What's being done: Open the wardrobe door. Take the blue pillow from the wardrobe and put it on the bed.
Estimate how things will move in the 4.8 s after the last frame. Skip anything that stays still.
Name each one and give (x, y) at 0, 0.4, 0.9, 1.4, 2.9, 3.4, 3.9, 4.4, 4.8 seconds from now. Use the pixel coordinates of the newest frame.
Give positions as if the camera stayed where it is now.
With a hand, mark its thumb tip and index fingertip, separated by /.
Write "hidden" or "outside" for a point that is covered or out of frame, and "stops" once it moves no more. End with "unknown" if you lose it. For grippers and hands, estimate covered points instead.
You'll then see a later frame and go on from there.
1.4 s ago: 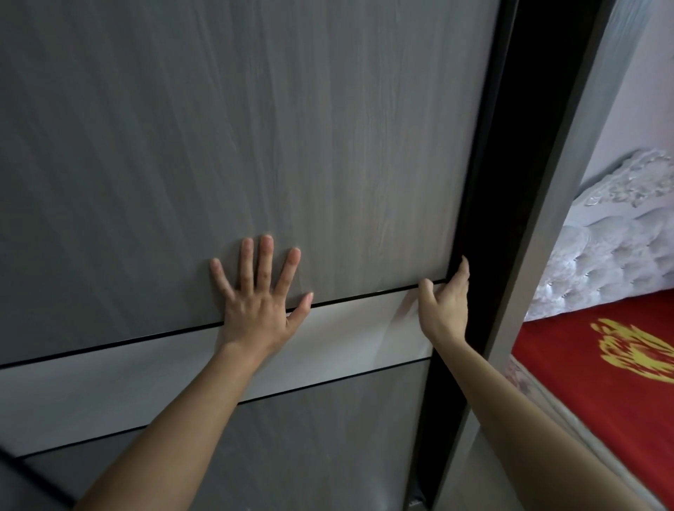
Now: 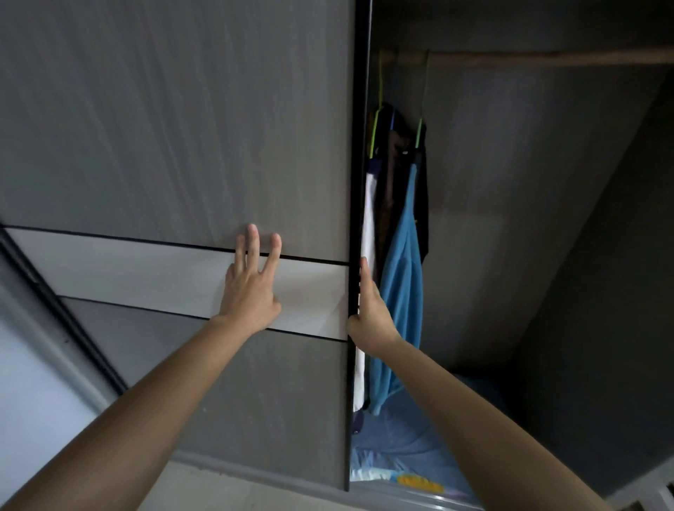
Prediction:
gray sliding wardrobe door with white stripe: (200, 279) (162, 274) (213, 280) (213, 280) hidden hidden hidden hidden hidden
blue pillow: (416, 432) (416, 432) (416, 432) (416, 432) (428, 426) (441, 401) (477, 464) outside outside
left hand: (263, 294)/(272, 235) (237, 289)/(241, 236) (397, 296)/(409, 262) (482, 342)/(482, 312) (406, 438)/(413, 428) (418, 413)/(415, 384) (438, 444)/(441, 437) (516, 493)/(524, 481) outside
right hand: (359, 318)/(365, 256) (319, 309)/(324, 254) (470, 312)/(467, 292) (574, 368)/(578, 349) (461, 461)/(455, 440) (466, 415)/(461, 400) (503, 471)/(504, 466) outside outside

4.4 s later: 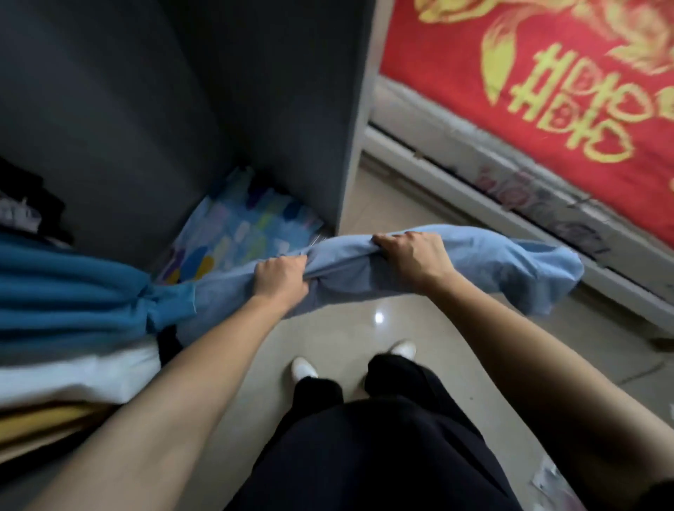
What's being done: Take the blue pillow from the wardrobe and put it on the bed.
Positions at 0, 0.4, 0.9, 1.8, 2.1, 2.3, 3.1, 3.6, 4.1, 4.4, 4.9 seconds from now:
blue pillow: (358, 269) (509, 239) (580, 152) outside outside outside (451, 5) (445, 18) outside outside (439, 0)
left hand: (308, 275)/(304, 257) (487, 210)/(485, 196) (615, 80)/(616, 72) outside outside outside outside outside outside outside outside
right hand: (381, 251)/(382, 247) (615, 213)/(606, 199) outside outside outside outside outside (464, 11)/(481, 24) outside outside (461, 5)/(476, 21)

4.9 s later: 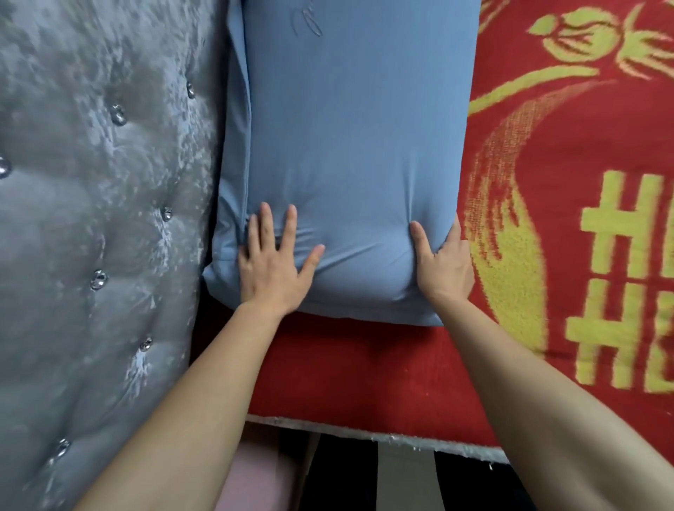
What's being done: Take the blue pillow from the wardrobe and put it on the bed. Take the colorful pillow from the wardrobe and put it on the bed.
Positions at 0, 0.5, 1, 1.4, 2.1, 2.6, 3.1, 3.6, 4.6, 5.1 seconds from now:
blue pillow: (348, 132) (330, 131) stops
left hand: (316, 248)/(286, 208) (309, 224)/(271, 193) unknown
right hand: (415, 225)/(455, 214) (455, 217)/(474, 190) unknown

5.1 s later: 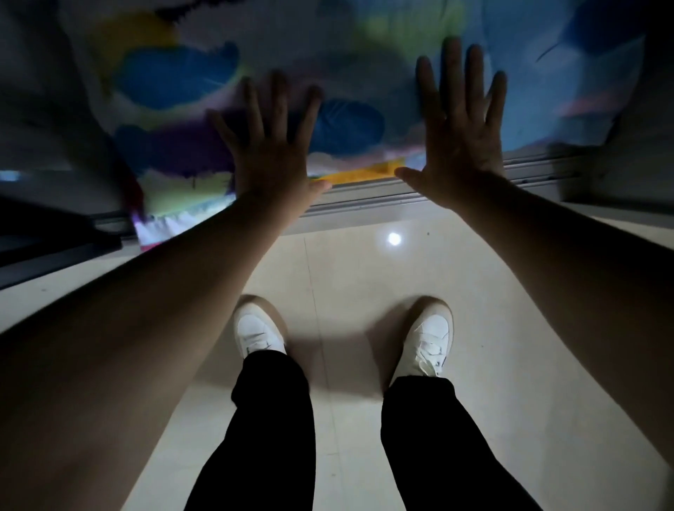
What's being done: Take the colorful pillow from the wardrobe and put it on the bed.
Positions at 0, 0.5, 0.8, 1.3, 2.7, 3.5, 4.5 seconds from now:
colorful patterned pillow: (358, 68) outside (328, 44) (378, 287) hidden hidden hidden
left hand: (330, 177)/(313, 91) (232, 119)/(255, 41) (238, 233)/(190, 53) (226, 436)/(273, 278) unknown
right hand: (399, 166)/(427, 63) (400, 116)/(404, 41) (385, 170)/(387, 133) outside/(616, 452) unknown

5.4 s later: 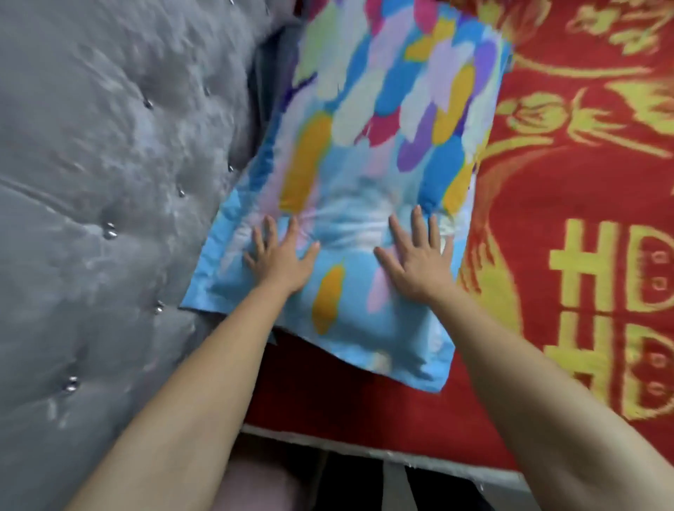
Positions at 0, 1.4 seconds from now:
colorful patterned pillow: (363, 184) (334, 179)
left hand: (315, 244)/(292, 218) (325, 271)/(300, 243)
right hand: (378, 249)/(392, 219) (392, 279)/(421, 248)

